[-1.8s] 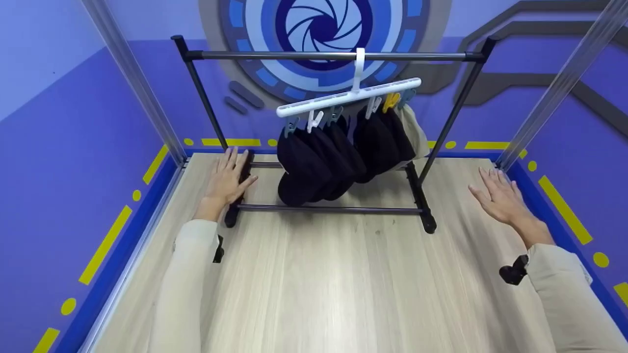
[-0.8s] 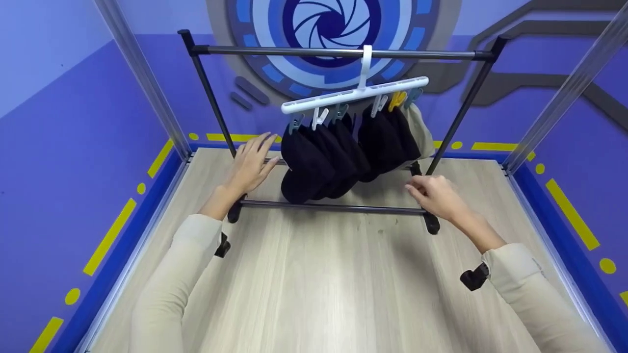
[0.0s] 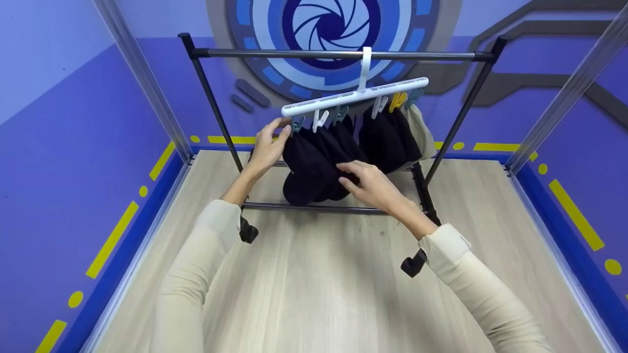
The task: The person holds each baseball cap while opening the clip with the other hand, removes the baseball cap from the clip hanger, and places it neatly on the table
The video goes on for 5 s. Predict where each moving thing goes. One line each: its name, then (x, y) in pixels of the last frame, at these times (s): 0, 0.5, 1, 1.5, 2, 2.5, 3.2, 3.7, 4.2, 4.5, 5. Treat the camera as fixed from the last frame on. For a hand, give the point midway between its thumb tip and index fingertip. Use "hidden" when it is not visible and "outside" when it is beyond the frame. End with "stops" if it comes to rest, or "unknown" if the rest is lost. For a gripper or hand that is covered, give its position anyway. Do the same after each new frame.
navy baseball cap with white R: (303, 171) (308, 178) (307, 183) (309, 186) (310, 189) (308, 190) (308, 190) (308, 191) (322, 220) (332, 239) (325, 260)
left hand: (294, 128) (302, 132) (310, 127) (314, 132) (316, 136) (313, 134) (311, 133) (310, 131) (307, 126) (304, 124) (297, 129)
right hand: (342, 176) (333, 164) (328, 163) (322, 167) (322, 169) (321, 169) (320, 171) (321, 174) (318, 199) (322, 218) (328, 232)

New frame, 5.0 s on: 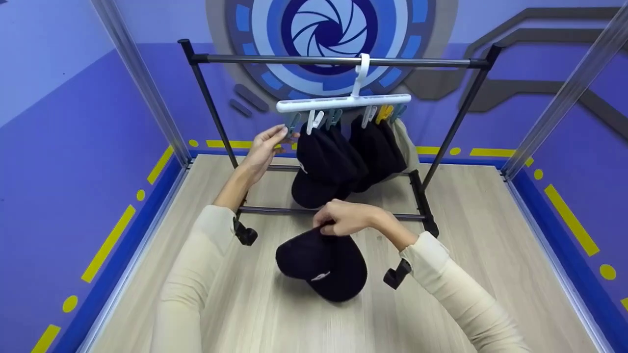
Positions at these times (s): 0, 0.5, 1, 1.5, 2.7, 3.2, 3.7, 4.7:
navy baseball cap with white R: (322, 264) (306, 270) (296, 266) (301, 271) stops
navy baseball cap with white R: (316, 172) (316, 172) (316, 172) (316, 172) (329, 181) (332, 184) (332, 187) (330, 195)
left hand: (295, 134) (285, 147) (286, 156) (290, 153) (317, 139) (320, 147) (321, 154) (328, 157)
right hand: (325, 236) (310, 226) (289, 220) (308, 199) (327, 131) (328, 129) (332, 128) (337, 130)

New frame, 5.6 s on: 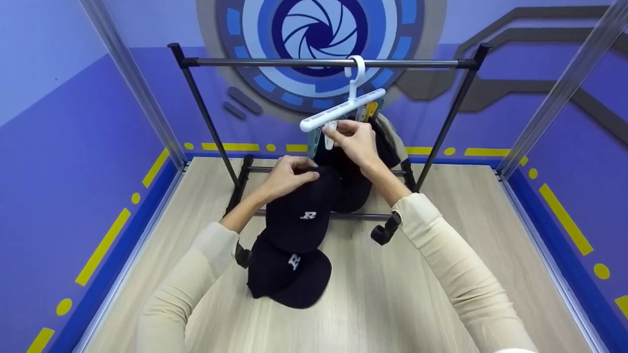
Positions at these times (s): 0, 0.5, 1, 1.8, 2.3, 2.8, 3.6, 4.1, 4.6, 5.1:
navy baseball cap with white R: (286, 275) (286, 275) (286, 275) (286, 275) (286, 275) (249, 272) (224, 264) stops
navy baseball cap with white R: (302, 210) (303, 213) (312, 219) (320, 261) (316, 267) (300, 261) (273, 253) stops
black baseball cap with white letter: (349, 186) (349, 186) (349, 186) (349, 186) (349, 186) (349, 186) (349, 186) (349, 186) (349, 186) (313, 154)
white clip hanger with colored clips: (346, 109) (341, 105) (335, 98) stops
left hand: (323, 176) (323, 177) (327, 181) (320, 230) (300, 237) (281, 231) (254, 223) (253, 219) (253, 210) (269, 208)
right hand: (328, 131) (338, 131) (379, 138) (414, 160) unknown

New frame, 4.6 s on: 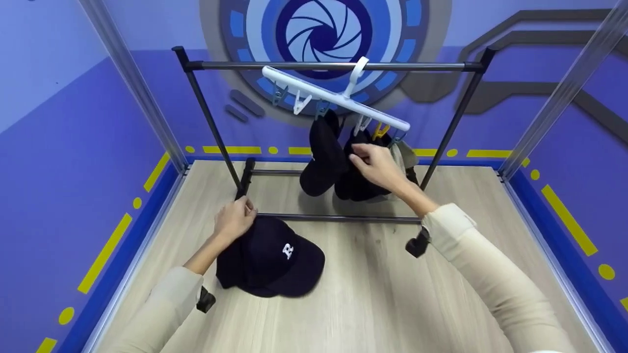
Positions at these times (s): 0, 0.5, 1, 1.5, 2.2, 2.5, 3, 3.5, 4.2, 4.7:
black baseball cap with white letter: (324, 157) (323, 158) (321, 159) (320, 162) (336, 179) (341, 182) (353, 187) (358, 188) (357, 190) (351, 189)
white clip hanger with colored clips: (341, 100) (341, 100) (340, 100) (340, 101) (343, 107) (347, 108) (353, 109) (356, 110) stops
left hand: (258, 214) (274, 212) (273, 213) (280, 206) (295, 197) (302, 187) (320, 161) (340, 144) (345, 146) (346, 146)
right hand: (355, 155) (334, 126) (336, 120) (330, 122) (330, 131) (338, 134) (348, 133) (352, 132) (356, 131) (358, 129)

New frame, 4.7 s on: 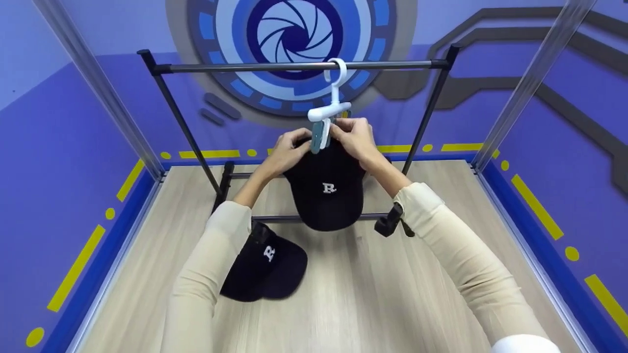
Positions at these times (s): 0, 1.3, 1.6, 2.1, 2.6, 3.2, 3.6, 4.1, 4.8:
black baseball cap with white letter: (328, 187) (308, 203) (304, 206) (305, 212) (306, 219) (302, 238) (302, 242) (302, 251) (292, 257)
left hand: (322, 145) (321, 166) (320, 171) (320, 176) (321, 182) (315, 202) (296, 215) (289, 227) (266, 241)
right hand: (332, 128) (334, 128) (335, 128) (336, 129) (339, 136) (366, 152) (388, 166) (392, 175) (399, 180)

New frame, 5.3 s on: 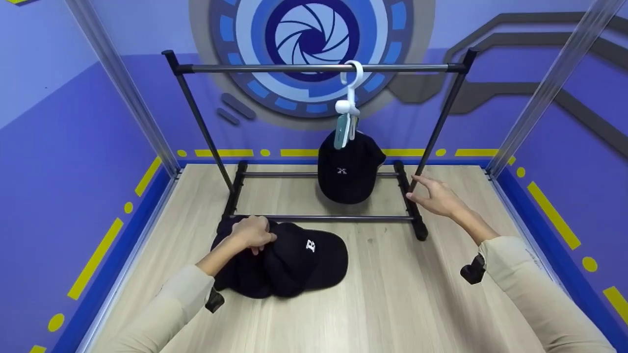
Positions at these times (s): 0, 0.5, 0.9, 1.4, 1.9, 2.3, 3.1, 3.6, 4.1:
black baseball cap with X logo: (348, 168) (348, 168) (348, 168) (348, 168) (342, 151) (341, 155) (340, 162) (328, 177) (324, 186)
left hand: (273, 243) (274, 238) (284, 208) (319, 161) (344, 138) (342, 143) (349, 150) (351, 164) (348, 163)
right hand: (412, 188) (399, 184) (385, 168) (365, 137) (355, 125) (350, 128) (354, 128) (356, 129) (361, 134)

